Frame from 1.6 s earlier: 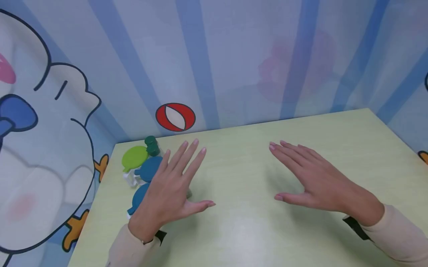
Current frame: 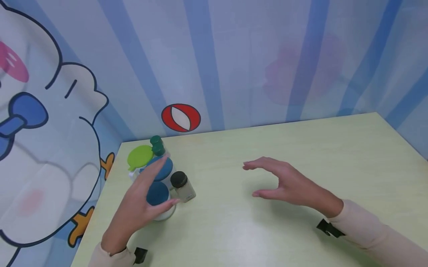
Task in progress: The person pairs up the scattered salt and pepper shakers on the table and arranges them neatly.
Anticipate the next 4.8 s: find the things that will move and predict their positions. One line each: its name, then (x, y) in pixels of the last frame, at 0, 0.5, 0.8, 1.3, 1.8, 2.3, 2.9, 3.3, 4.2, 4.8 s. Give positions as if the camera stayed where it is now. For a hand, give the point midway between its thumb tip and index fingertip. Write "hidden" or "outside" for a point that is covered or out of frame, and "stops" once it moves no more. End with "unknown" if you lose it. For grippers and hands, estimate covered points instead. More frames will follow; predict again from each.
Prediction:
left hand: (175, 177) (167, 178) (165, 180) (163, 183) (161, 185) (159, 188) (161, 191) stops
right hand: (246, 176) (233, 178) (226, 176) (215, 177) (203, 177) (193, 176) (184, 177) (181, 179) stops

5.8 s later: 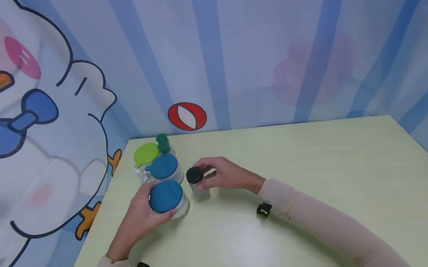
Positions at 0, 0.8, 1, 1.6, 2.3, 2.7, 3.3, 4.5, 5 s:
white seasoning pot with blue lid: (169, 200) (201, 192) (208, 191) (232, 188) (265, 187) (281, 186) (306, 187) (326, 189) (332, 190)
glass shaker with black cap: (198, 182) (244, 182) (253, 181) (290, 184) (329, 188) (339, 185) (355, 182) (361, 186) (363, 185)
left hand: (172, 189) (202, 183) (209, 183) (230, 181) (261, 180) (275, 180) (296, 182) (315, 184) (320, 184)
right hand: (195, 176) (239, 175) (248, 175) (284, 177) (318, 179) (328, 176) (343, 174) (347, 176) (349, 176)

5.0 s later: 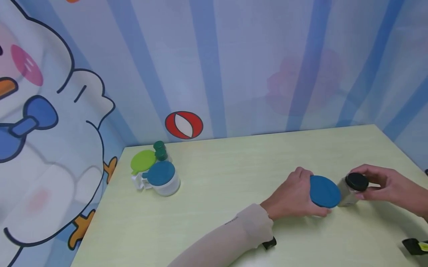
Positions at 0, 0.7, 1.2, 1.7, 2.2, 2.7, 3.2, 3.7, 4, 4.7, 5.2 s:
glass shaker with black cap: (352, 189) (352, 188) (352, 187) (351, 188) (351, 188) (351, 186) (352, 185) (352, 184) (352, 183) stops
left hand: (312, 188) (311, 182) (312, 183) (309, 182) (309, 182) (312, 183) (309, 179) stops

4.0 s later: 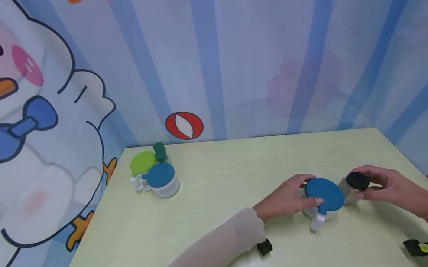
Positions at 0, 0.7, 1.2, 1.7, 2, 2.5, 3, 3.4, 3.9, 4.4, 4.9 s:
white seasoning pot with blue lid: (323, 198) (323, 196) (325, 194) (325, 193) (325, 192) (326, 191) stops
left hand: (310, 183) (309, 184) (310, 182) (311, 181) (312, 181) (312, 179) (312, 176) (310, 175) (277, 171) (238, 165) (213, 164)
right hand: (340, 179) (340, 176) (340, 177) (340, 177) (340, 176) (340, 176) (341, 175) (338, 172) (324, 162) (295, 156) (272, 156)

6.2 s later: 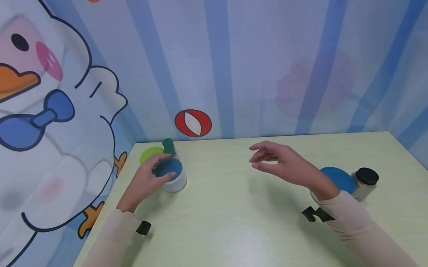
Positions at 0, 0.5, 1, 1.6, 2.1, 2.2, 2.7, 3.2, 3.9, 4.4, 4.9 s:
left hand: (177, 161) (176, 166) (176, 168) (176, 170) stops
right hand: (248, 157) (230, 158) (213, 158) (197, 151) (185, 153) (183, 153) (178, 150) (173, 151) (174, 154) stops

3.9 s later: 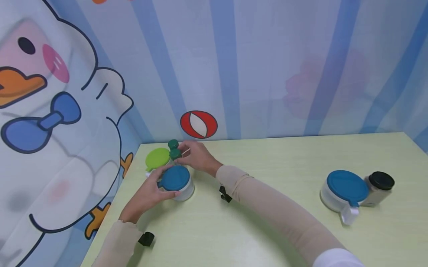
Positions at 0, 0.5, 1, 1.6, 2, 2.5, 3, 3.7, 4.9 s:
white seasoning pot with blue lid: (178, 182) (178, 183) (178, 183) (178, 184) (178, 185) (178, 186) (178, 185) (179, 184) (198, 183)
small shaker with green cap: (178, 159) (179, 160) (181, 160) (182, 161) (184, 161) (185, 162) (192, 164) (206, 167) (242, 179)
left hand: (179, 174) (179, 173) (179, 174) (178, 175) (179, 176) (179, 176) (179, 177) (179, 175) (198, 175)
right hand: (179, 155) (179, 156) (179, 156) (180, 156) (182, 156) (184, 156) (189, 157) (203, 160) (237, 169)

